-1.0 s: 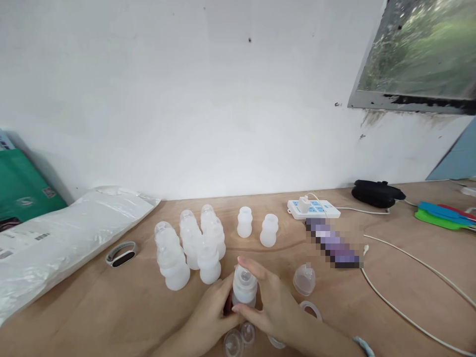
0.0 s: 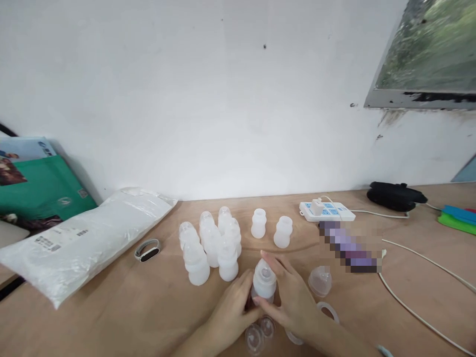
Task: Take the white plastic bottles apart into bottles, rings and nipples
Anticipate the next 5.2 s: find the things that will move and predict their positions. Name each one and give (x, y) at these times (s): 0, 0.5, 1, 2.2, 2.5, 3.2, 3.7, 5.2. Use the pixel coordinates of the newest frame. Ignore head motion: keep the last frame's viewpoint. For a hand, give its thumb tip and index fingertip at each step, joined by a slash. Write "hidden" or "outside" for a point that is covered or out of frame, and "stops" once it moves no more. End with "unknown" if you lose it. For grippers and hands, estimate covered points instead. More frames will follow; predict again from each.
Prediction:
white plastic bottle with ring and nipple: (264, 288) (255, 249) (250, 239) stops
clear dome cap: (265, 271) (256, 234) (250, 222) stops
white plastic bottle: (283, 232) (283, 232) (283, 232) (283, 232) (283, 232) (283, 232) (283, 232) (270, 290)
translucent screw ring: (295, 337) (295, 337) (295, 337) (269, 306) (267, 306) (269, 311) (269, 308) (255, 296)
clear silicone nipple: (266, 327) (266, 327) (266, 327) (267, 302) (264, 303) (268, 306) (268, 303) (250, 291)
left hand: (265, 310)/(267, 287) (260, 300)/(260, 277) (261, 303)/(266, 308) (255, 316)/(270, 280) (274, 321)/(273, 307) (271, 321)/(272, 308) (270, 323)/(275, 302) (257, 305)/(256, 279)
right hand: (263, 296)/(258, 256) (254, 254)/(258, 243) (276, 248)/(271, 240) (273, 317)/(264, 299) (271, 304)/(268, 306) (271, 297)/(269, 309) (294, 263)/(297, 266) (272, 300)/(265, 264)

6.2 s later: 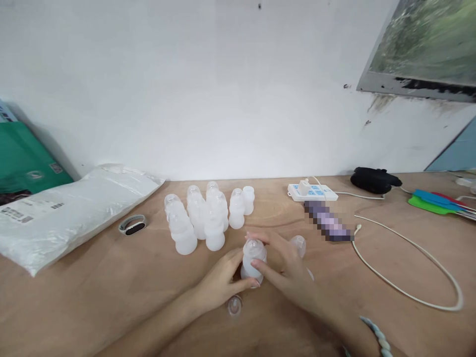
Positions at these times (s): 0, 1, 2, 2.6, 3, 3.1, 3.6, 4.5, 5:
clear dome cap: (298, 244) (298, 244) (298, 244) (298, 244) (298, 244) (298, 244) (298, 244) (285, 242) (284, 224)
left hand: (260, 283)/(257, 262) (257, 271)/(251, 259) (264, 283)/(259, 262) (265, 284)/(260, 259) (264, 283)/(261, 252) (263, 284)/(261, 253) (263, 282)/(258, 265) (256, 271)/(255, 253) (255, 271)/(255, 251)
right hand: (252, 260)/(248, 240) (280, 231)/(277, 230) (246, 273)/(247, 243) (254, 274)/(250, 222) (250, 272)/(248, 239) (251, 273)/(247, 237) (245, 269)/(259, 253) (281, 251)/(283, 240) (275, 232)/(285, 216)

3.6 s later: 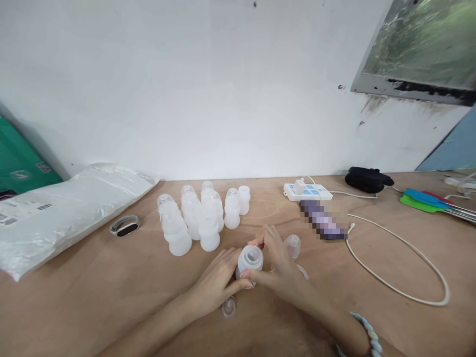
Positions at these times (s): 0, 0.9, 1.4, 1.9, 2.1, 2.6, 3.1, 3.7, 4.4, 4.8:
white plastic bottle: (248, 271) (245, 267) (244, 266) (244, 266) (244, 264) (244, 265) (245, 266) (243, 261) (232, 224) (231, 224)
translucent screw ring: (251, 259) (246, 251) (247, 250) (246, 253) (246, 253) (245, 256) (245, 256) (244, 250) (234, 212) (232, 211)
clear silicone nipple: (253, 254) (248, 244) (247, 244) (248, 244) (247, 246) (246, 248) (247, 249) (245, 242) (234, 204) (232, 203)
clear dome cap: (292, 245) (280, 242) (279, 224) (250, 241) (248, 242) (247, 244) (247, 242) (245, 239) (234, 202) (232, 202)
left hand: (258, 283)/(254, 266) (251, 272)/(250, 253) (250, 271)/(250, 251) (250, 272)/(251, 251) (251, 271)/(252, 251) (246, 274)/(251, 254) (245, 277)/(251, 260) (246, 273)/(251, 247) (239, 276)/(248, 257) (245, 268)/(249, 274)
right hand: (240, 270)/(254, 253) (277, 251)/(278, 239) (270, 232)/(280, 216) (249, 257)/(243, 227) (243, 266)/(242, 233) (239, 270)/(243, 236) (247, 270)/(243, 235) (242, 263)/(244, 227) (236, 232)/(237, 224) (248, 215)/(245, 209)

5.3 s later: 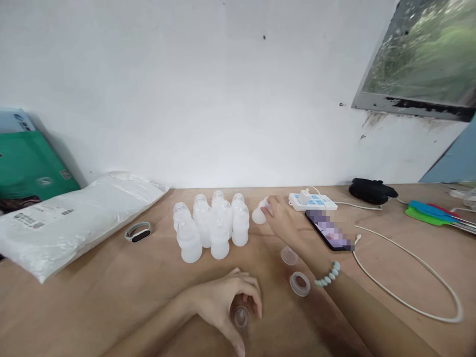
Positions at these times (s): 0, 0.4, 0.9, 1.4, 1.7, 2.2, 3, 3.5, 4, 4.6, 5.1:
white plastic bottle: (261, 211) (267, 257) (261, 246) (261, 246) (261, 246) (261, 246) (261, 246) (261, 246) (261, 246) (249, 275) (252, 279)
translucent screw ring: (300, 284) (300, 284) (300, 284) (278, 281) (254, 287) (254, 289) (260, 291) (260, 295) (275, 256) (254, 259) (259, 262)
clear silicone nipple: (240, 315) (244, 311) (250, 293) (250, 287) (251, 288) (251, 290) (258, 290) (257, 295) (276, 254) (255, 254) (258, 258)
left hand: outside/(256, 325) (260, 345)/(249, 314) (260, 314)/(258, 294) (262, 311)/(256, 287) (266, 322)/(261, 275) (263, 319)/(258, 281) (268, 315)/(255, 291) (267, 328)/(255, 281) (249, 283)/(255, 264) (259, 288)/(256, 250) (260, 294)/(263, 258)
right hand: (265, 208)/(264, 209) (267, 254)/(271, 246) (276, 243)/(279, 238) (283, 295)/(278, 284) (251, 307)/(250, 285) (256, 293)/(253, 285) (264, 285)/(261, 296) (253, 312)/(253, 292) (273, 267)/(266, 250) (255, 269)/(249, 251) (253, 278)/(249, 256)

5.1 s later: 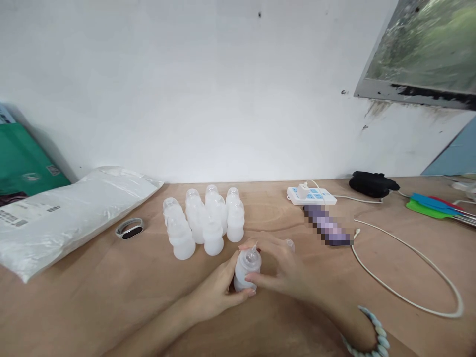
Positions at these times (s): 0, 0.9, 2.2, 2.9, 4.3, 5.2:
white plastic bottle: (245, 277) (246, 277) (245, 278) (237, 290) (244, 270) (244, 268)
translucent screw ring: (249, 261) (249, 262) (248, 262) (244, 278) (248, 256) (248, 256)
clear silicone nipple: (251, 255) (251, 256) (248, 255) (246, 274) (249, 251) (249, 249)
clear dome cap: (289, 245) (289, 245) (289, 245) (289, 245) (267, 229) (248, 246)
left hand: (253, 291)/(257, 254) (255, 291)/(257, 260) (251, 290)/(253, 271) (244, 317)/(244, 294) (254, 279)/(252, 249) (251, 276)/(250, 242)
right hand: (245, 277)/(241, 254) (240, 281)/(249, 256) (264, 252)/(253, 223) (238, 312)/(234, 263) (272, 240)/(265, 220) (246, 269)/(242, 239)

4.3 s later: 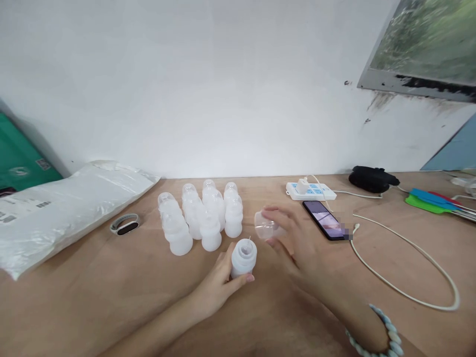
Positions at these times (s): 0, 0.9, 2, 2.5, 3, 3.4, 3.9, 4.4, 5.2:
white plastic bottle: (242, 266) (242, 263) (241, 265) (241, 267) (242, 264) (251, 253) (251, 215) (245, 210) (245, 211)
translucent screw ring: (245, 252) (245, 251) (243, 255) (242, 256) (243, 254) (252, 243) (253, 205) (246, 200) (246, 199)
clear silicone nipple: (247, 246) (247, 244) (243, 247) (242, 248) (244, 246) (254, 235) (255, 198) (247, 193) (247, 192)
clear dome cap: (265, 224) (246, 242) (243, 243) (243, 244) (244, 243) (254, 232) (255, 198) (247, 193) (246, 192)
left hand: (252, 274)/(250, 245) (249, 271)/(247, 237) (247, 274)/(245, 236) (246, 274)/(247, 236) (248, 276)/(251, 248) (247, 279)/(251, 250) (248, 285)/(258, 260) (248, 284)/(257, 267) (246, 287)/(257, 269)
right hand: (270, 236)/(263, 215) (243, 265)/(239, 234) (241, 268)/(241, 238) (244, 272)/(239, 238) (240, 266)/(239, 237) (247, 253)/(252, 221) (247, 222)/(251, 206) (247, 225)/(245, 213) (260, 240)/(254, 224)

